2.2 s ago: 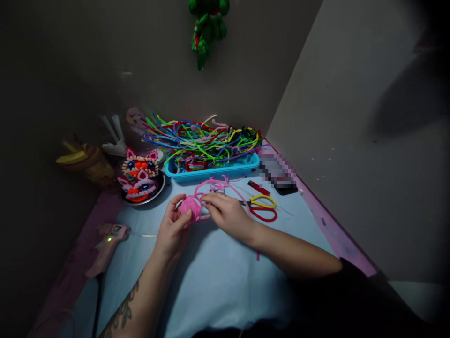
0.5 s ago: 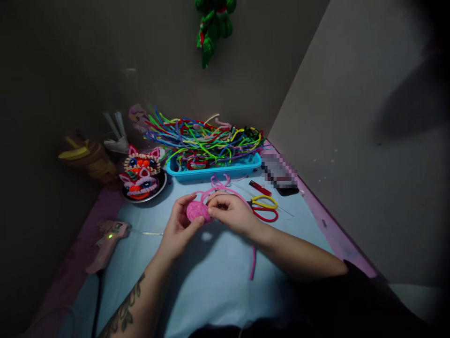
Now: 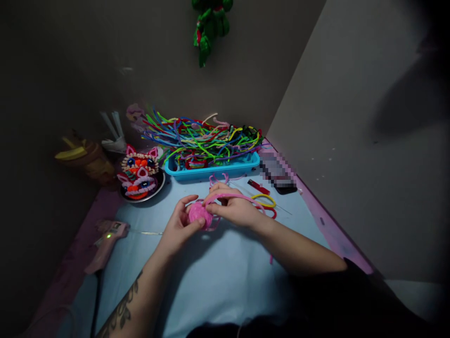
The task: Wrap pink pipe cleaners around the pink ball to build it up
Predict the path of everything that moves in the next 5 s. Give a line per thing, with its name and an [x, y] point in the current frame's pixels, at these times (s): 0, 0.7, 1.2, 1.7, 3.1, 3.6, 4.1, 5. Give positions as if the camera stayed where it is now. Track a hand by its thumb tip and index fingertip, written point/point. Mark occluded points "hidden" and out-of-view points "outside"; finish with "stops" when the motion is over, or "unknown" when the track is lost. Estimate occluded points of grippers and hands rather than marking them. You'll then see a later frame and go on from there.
pink pipe cleaner ball with trailing strand: [200, 216] [202, 215] [200, 199] [196, 200] [195, 201] [195, 201] [200, 198] [198, 198]
left hand: [202, 219]/[196, 198] [202, 216]/[193, 197] [207, 216]/[189, 197] [199, 210]/[195, 200] [199, 208]/[193, 204] [199, 211]/[193, 205] [202, 212]/[185, 190] [189, 206]/[174, 194]
right hand: [206, 208]/[204, 207] [206, 203]/[209, 206] [210, 191]/[209, 198] [208, 196]/[208, 198] [206, 202]/[207, 201] [205, 198]/[207, 199] [209, 191]/[210, 200] [209, 194]/[210, 201]

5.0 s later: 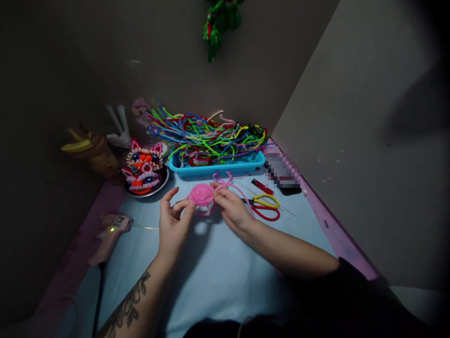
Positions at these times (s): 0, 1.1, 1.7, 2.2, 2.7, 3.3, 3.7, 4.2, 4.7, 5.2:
pink pipe cleaner ball with trailing strand: [202, 195] [199, 197] [206, 189] [203, 190] [195, 195] [195, 195] [197, 196] [197, 195] [209, 185] [201, 207]
left hand: [194, 203]/[178, 190] [193, 205]/[176, 192] [194, 204]/[182, 193] [204, 208]/[197, 192] [198, 203]/[194, 194] [196, 202]/[192, 195] [195, 203]/[194, 196] [194, 205]/[195, 194] [195, 206]/[195, 196] [203, 210]/[197, 192]
right hand: [213, 192]/[214, 199] [213, 196]/[210, 199] [217, 187]/[218, 192] [211, 193]/[211, 196] [211, 193]/[213, 194] [213, 194]/[216, 195] [214, 191]/[217, 193] [209, 195]/[209, 195] [217, 187]/[218, 191] [209, 203]/[208, 196]

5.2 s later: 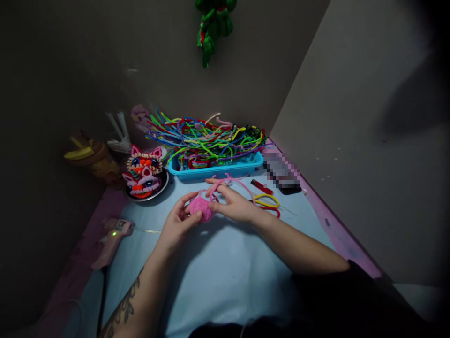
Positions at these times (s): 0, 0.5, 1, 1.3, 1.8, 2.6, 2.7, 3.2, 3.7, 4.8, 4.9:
pink pipe cleaner ball with trailing strand: [200, 209] [195, 204] [193, 204] [193, 205] [192, 204] [195, 208] [196, 208] [201, 211] [202, 194] [200, 198] [200, 198]
left hand: [201, 212]/[196, 195] [200, 210]/[190, 191] [204, 211]/[187, 191] [204, 211]/[185, 189] [203, 209]/[185, 191] [205, 213]/[188, 190] [204, 212]/[189, 191] [205, 211]/[196, 194] [203, 208]/[185, 193] unknown
right hand: [208, 205]/[207, 198] [207, 206]/[207, 208] [206, 211]/[206, 213] [205, 210]/[205, 211] [205, 207]/[205, 207] [205, 205]/[210, 206] [205, 205]/[209, 205] [205, 202]/[211, 205] [211, 192]/[212, 198] [207, 198]/[208, 201] [208, 199]/[209, 201]

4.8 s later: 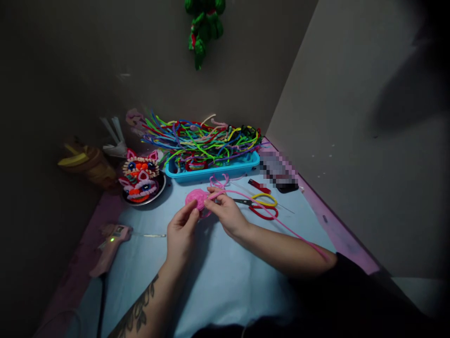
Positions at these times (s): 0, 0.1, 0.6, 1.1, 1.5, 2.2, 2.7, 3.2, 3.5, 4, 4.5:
pink pipe cleaner ball with trailing strand: [197, 200] [197, 200] [196, 200] [195, 200] [183, 196] [163, 193] [186, 198] [190, 200] [191, 200] [194, 202] [187, 199]
right hand: [205, 200]/[206, 203] [205, 201]/[206, 203] [206, 198]/[208, 200] [205, 200]/[208, 201] [221, 177]/[221, 180] [252, 171]/[252, 164] [210, 193]/[216, 188] [208, 203]/[211, 201] [210, 198]/[215, 196] [204, 206]/[204, 206] [205, 204]/[203, 190]

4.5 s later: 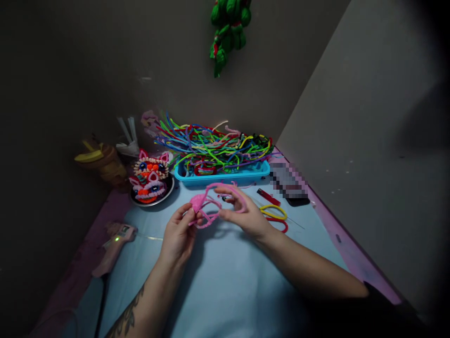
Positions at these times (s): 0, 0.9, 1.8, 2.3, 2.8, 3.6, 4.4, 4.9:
pink pipe cleaner ball with trailing strand: [198, 204] [193, 201] [196, 203] [205, 207] [204, 208] [195, 202] [202, 203] [207, 206]
left hand: [196, 209]/[192, 205] [194, 210]/[188, 206] [198, 210]/[191, 206] [208, 217]/[201, 209] [207, 216]/[198, 210] [198, 210]/[189, 205] [199, 212]/[194, 206] [206, 217]/[203, 208]
right hand: [217, 211]/[215, 196] [229, 210]/[243, 189] [223, 244]/[220, 248] [218, 210]/[215, 208] [214, 218]/[211, 217] outside [215, 220]/[207, 217] [216, 205]/[217, 207]

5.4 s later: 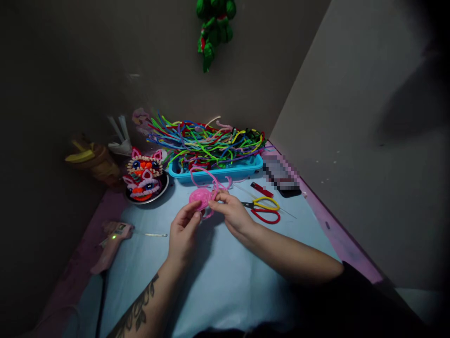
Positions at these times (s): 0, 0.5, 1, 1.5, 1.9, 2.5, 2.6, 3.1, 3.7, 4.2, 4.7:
left hand: [200, 212]/[197, 203] [198, 208]/[184, 199] [199, 209]/[186, 201] [191, 206]/[182, 196] [196, 209]/[190, 195] [196, 210]/[194, 200] [198, 211]/[195, 202] [202, 212]/[197, 206] [202, 210]/[186, 208] [199, 209]/[183, 209] [203, 211]/[188, 206]
right hand: [207, 201]/[211, 207] [204, 204]/[208, 207] [207, 203]/[206, 211] [209, 202]/[208, 199] [214, 196]/[212, 195] [208, 204]/[208, 199] [208, 202]/[209, 199] [207, 200]/[209, 204] [205, 205]/[206, 206] [207, 204]/[206, 205] [208, 202]/[207, 209]

